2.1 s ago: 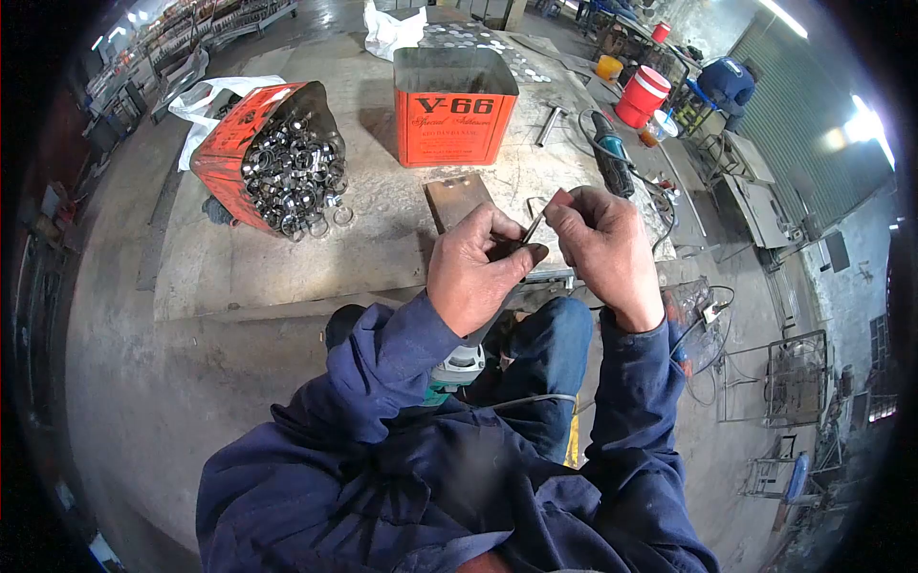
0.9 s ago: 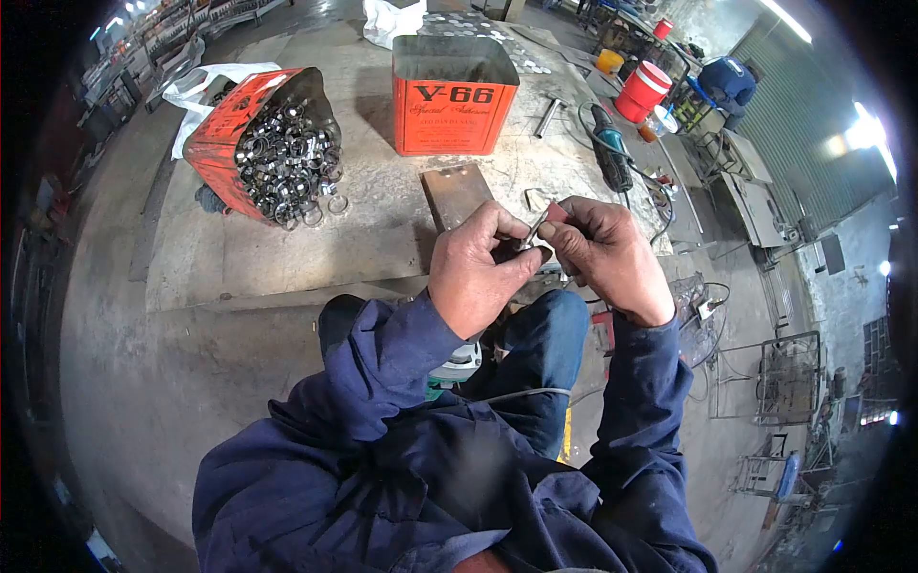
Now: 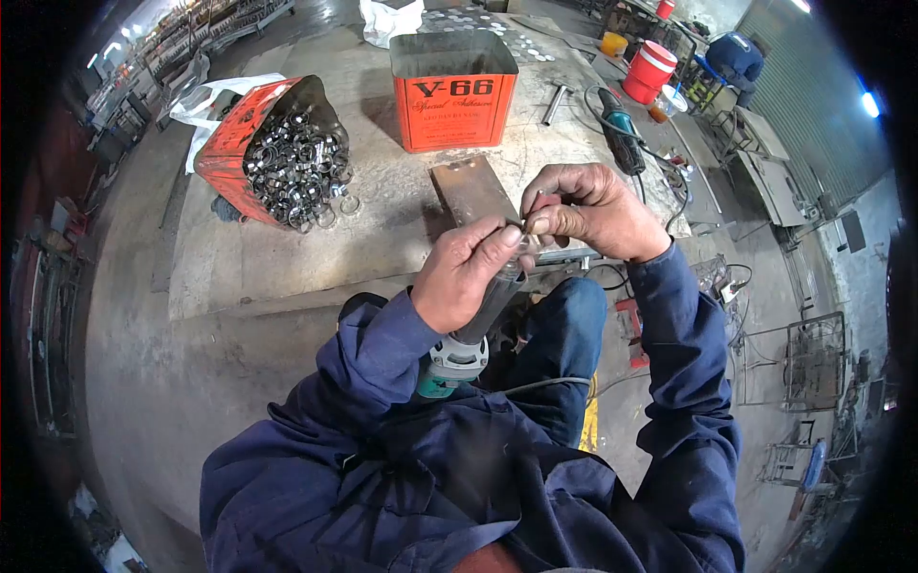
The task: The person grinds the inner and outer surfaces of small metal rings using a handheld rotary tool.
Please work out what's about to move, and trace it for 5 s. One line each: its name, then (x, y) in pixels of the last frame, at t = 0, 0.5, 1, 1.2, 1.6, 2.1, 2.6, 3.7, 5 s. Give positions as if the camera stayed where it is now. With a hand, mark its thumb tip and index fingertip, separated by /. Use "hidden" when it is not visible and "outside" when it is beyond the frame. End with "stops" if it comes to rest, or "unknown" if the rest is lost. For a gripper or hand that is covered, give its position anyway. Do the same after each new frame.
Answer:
teal and grey die grinder with black neck: (463, 341) (460, 344) (454, 346) (453, 342) (452, 341) (450, 339) (446, 339) (440, 325) (446, 322)
reddish sandpaper strip: (544, 205) (537, 208) (524, 215) (519, 205) (516, 206) (514, 206) (503, 207) (479, 186) (480, 179)
left hand: (534, 249)/(525, 245) (518, 251)/(509, 252) (506, 252)/(515, 257) (513, 254)/(507, 246) (507, 247)/(507, 246) (511, 255)/(504, 241) (478, 229)/(497, 248) (471, 225)/(469, 211) (479, 217)/(492, 216)
right hand: (537, 230)/(531, 222) (530, 233)/(519, 222) (518, 245)/(508, 232) (507, 235)/(501, 221) (509, 228)/(504, 221) (508, 228)/(504, 222) (505, 229)/(504, 216) (478, 208)/(491, 194) (469, 187)/(481, 192)

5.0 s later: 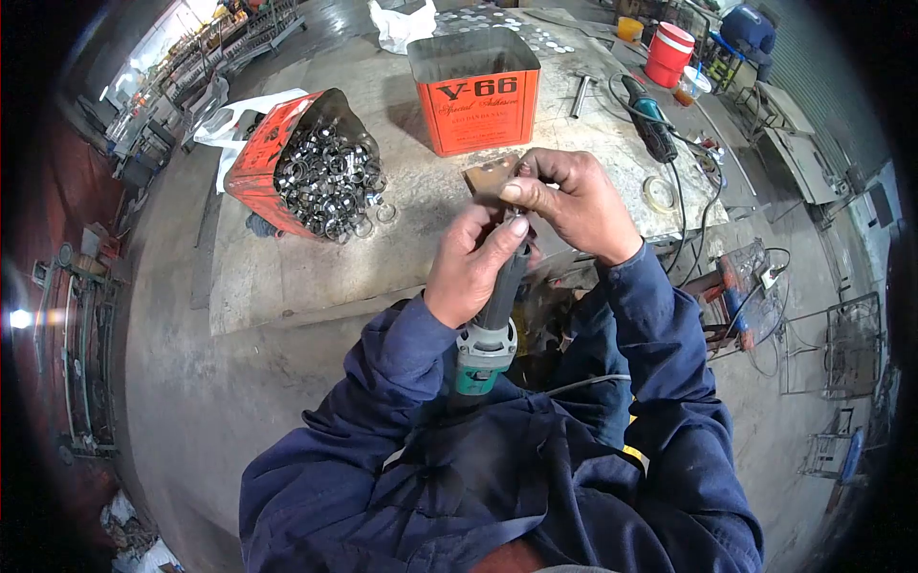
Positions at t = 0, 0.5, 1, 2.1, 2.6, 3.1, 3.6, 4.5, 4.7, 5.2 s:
teal and grey die grinder with black neck: (491, 328) (484, 322) (464, 301) (476, 309) (489, 319) (489, 314) (495, 322) stops
reddish sandpaper strip: (515, 182) (469, 174) (429, 168) (488, 168) (512, 174) (509, 171) (526, 176) (527, 176) (529, 176) (535, 178)
roll of masking tape: (660, 192) (660, 192) (660, 192) (537, 217) (555, 228) (560, 222) stops
left hand: (517, 221)/(529, 218) (499, 204)/(507, 197) (433, 190)/(444, 194) (482, 191)/(492, 196) (506, 199)/(514, 207) (505, 194)/(513, 202) (519, 208)/(524, 215) (521, 206)/(521, 217) (525, 208)/(520, 217) (533, 208)/(525, 217)
right hand: (504, 191)/(517, 195) (483, 181)/(511, 189) (685, 176)/(684, 177) (588, 218)/(568, 205) (589, 205)/(577, 193) (597, 200)/(596, 199) (545, 208)/(541, 195) (543, 203)/(544, 185) stops

